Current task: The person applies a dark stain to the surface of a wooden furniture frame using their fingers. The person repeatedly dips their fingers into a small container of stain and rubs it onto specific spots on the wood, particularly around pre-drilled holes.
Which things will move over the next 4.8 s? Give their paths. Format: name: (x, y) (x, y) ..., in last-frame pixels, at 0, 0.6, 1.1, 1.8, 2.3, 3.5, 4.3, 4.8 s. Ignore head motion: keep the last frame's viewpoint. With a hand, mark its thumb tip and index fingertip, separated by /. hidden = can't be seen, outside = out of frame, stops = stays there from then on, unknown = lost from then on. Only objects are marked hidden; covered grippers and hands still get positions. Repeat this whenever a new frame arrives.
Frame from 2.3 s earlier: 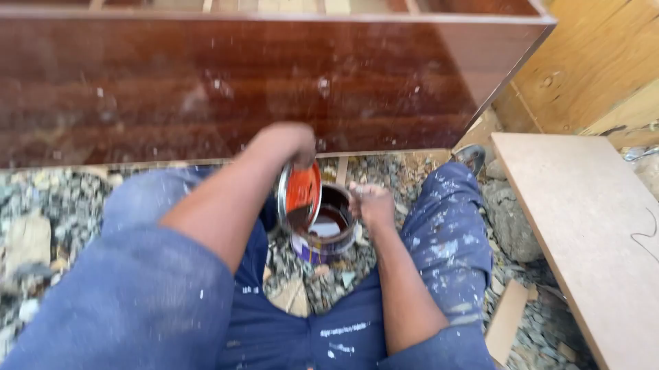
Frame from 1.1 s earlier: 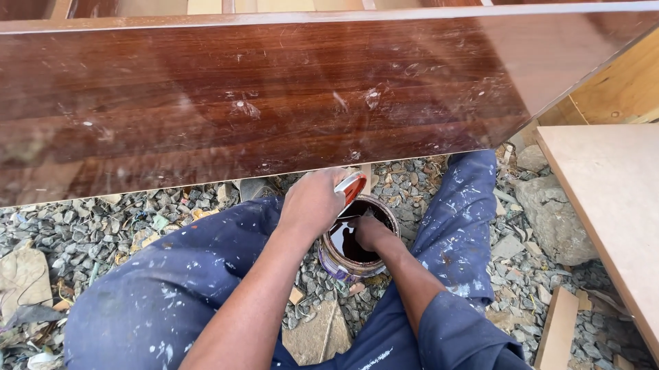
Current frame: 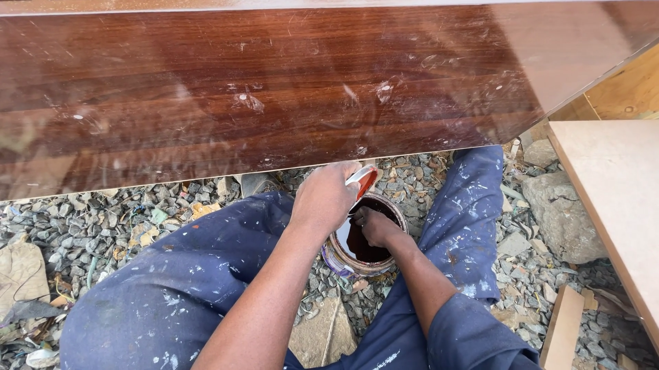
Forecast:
right hand: (367, 229)/(357, 219) (366, 235)/(357, 219) (366, 222)/(359, 215) (362, 223)/(355, 216) (362, 230)/(353, 226) (372, 218)/(364, 216) (372, 203)/(369, 200) (386, 196)/(384, 189)

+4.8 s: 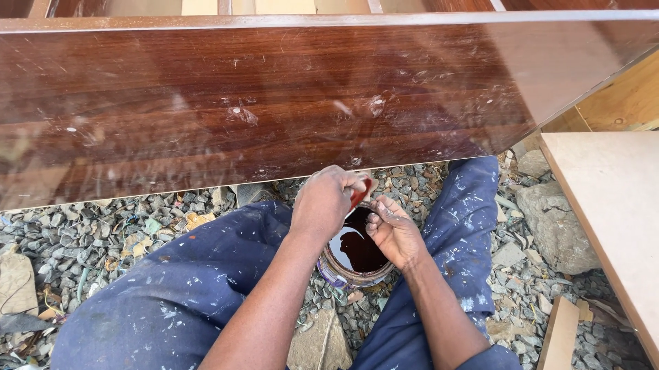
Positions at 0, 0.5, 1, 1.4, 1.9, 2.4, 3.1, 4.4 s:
left hand: (349, 189)/(363, 195) (361, 202)/(369, 205) (349, 196)/(349, 205) (350, 194)/(349, 203) (351, 193)/(350, 203) (353, 197)/(352, 205) (350, 195)/(350, 206) (352, 195)/(354, 202)
right hand: (380, 206)/(378, 200) (380, 201)/(382, 196) (380, 200)/(380, 190) (376, 204)/(381, 189) (384, 200)/(384, 190) (391, 194)/(385, 190) (359, 229)/(346, 222) (358, 240)/(344, 235)

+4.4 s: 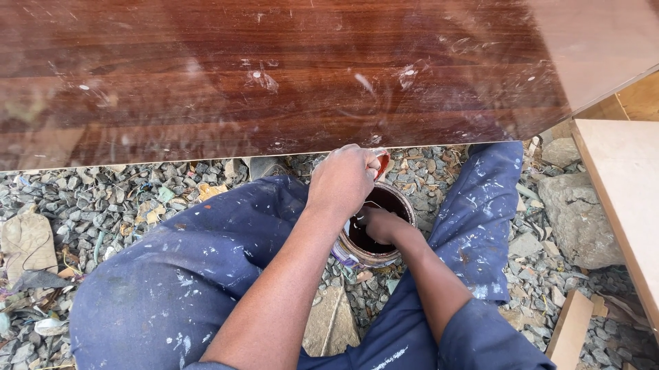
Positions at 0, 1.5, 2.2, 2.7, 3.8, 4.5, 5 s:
round metal can lid with orange-red underside: (377, 166) (381, 165) (383, 167) (394, 184) (460, 161) (456, 162) (453, 161)
left hand: (372, 174)/(373, 182) (377, 174)/(378, 181) (378, 174)/(379, 181) (376, 190)/(392, 178) (440, 160)/(436, 167) stops
right hand: (371, 221)/(357, 216) (367, 224)/(360, 218) (365, 219)/(360, 216) (429, 183)/(424, 179) (510, 117)/(543, 96) (506, 111)/(537, 90) (503, 111)/(529, 91)

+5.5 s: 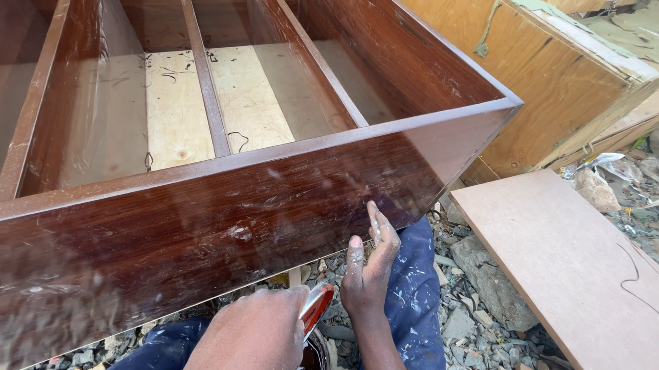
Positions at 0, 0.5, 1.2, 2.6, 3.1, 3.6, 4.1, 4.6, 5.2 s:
round metal can lid with orange-red underside: (315, 309) (268, 335) (230, 334) (248, 323) (251, 325) (254, 326) (284, 330) (294, 327) (293, 328)
left hand: (291, 321)/(301, 321) (233, 340)/(255, 343) (216, 329)/(219, 328) (240, 321)/(247, 314) (243, 319)/(247, 318) (247, 324)/(244, 331) (263, 330)/(285, 323) (275, 328)/(292, 315) (275, 330)/(292, 315)
right hand: (357, 241)/(377, 214) (352, 289)/(352, 266) (290, 369)/(277, 348) (288, 359)/(277, 359) outside (294, 367)/(277, 357) (362, 284)/(369, 257) (358, 268)/(368, 244) (356, 269)/(365, 245)

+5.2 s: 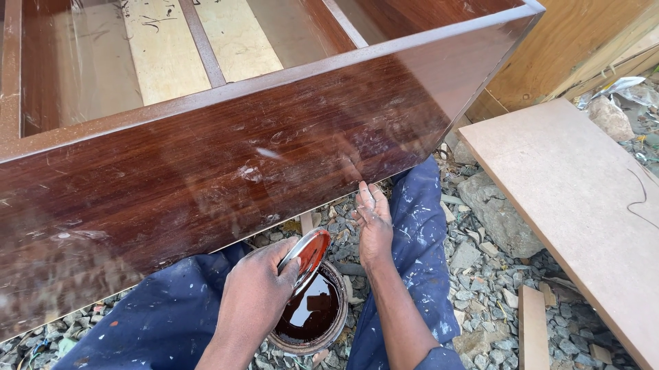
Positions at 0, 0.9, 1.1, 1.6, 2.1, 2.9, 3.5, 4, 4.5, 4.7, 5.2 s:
round metal can lid with orange-red underside: (306, 260) (307, 259) (306, 258) (307, 258) (306, 259) (305, 260) (295, 260) (279, 264) (261, 259) (257, 260) (255, 261)
left hand: (289, 263)/(304, 250) (289, 262)/(301, 247) (288, 262)/(302, 246) (289, 263)/(303, 252) (289, 263)/(300, 251) (289, 262)/(299, 252) (277, 263)/(295, 250) (267, 265)/(268, 272) (249, 263)/(253, 242) (245, 265)/(248, 241) (242, 267)/(245, 242)
right hand: (362, 208)/(371, 185) (357, 210)/(367, 184) (358, 207)/(370, 184) (361, 203)/(371, 183) (357, 209)/(367, 183) (358, 204)/(367, 183) (365, 214)/(367, 199) (328, 253)/(337, 235) (307, 295)/(297, 293) (307, 297)/(299, 293) (310, 296)/(301, 297)

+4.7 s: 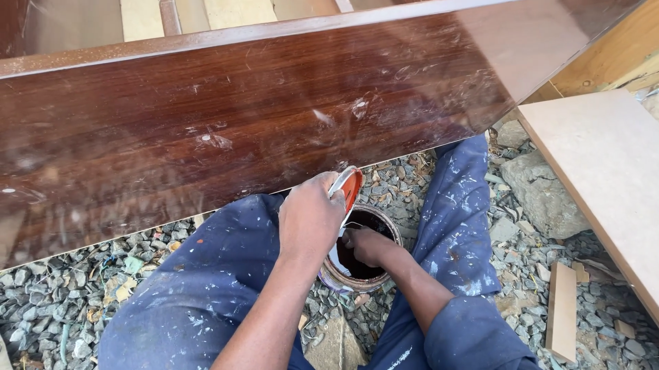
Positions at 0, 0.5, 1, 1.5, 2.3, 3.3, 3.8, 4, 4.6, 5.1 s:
round metal can lid with orange-red underside: (346, 194) (344, 195) (342, 195) (336, 201) (331, 223) (316, 248) (320, 237) (315, 235) stops
left hand: (338, 196)/(336, 177) (335, 197)/(333, 178) (333, 197)/(331, 178) (330, 202)/(333, 188) (329, 220)/(333, 211) (302, 236)/(300, 221) (308, 222)/(304, 205) (304, 219)/(301, 203) (302, 209)/(315, 205) (301, 210)/(315, 207)
right hand: (354, 248)/(344, 245) (357, 247)/(347, 248) (357, 246)/(348, 245) (359, 247)/(350, 246) (356, 252)/(349, 252) (370, 241)/(358, 235) (360, 217)/(351, 194) (341, 196)/(338, 179) (335, 174)/(339, 177) (331, 172)/(337, 177)

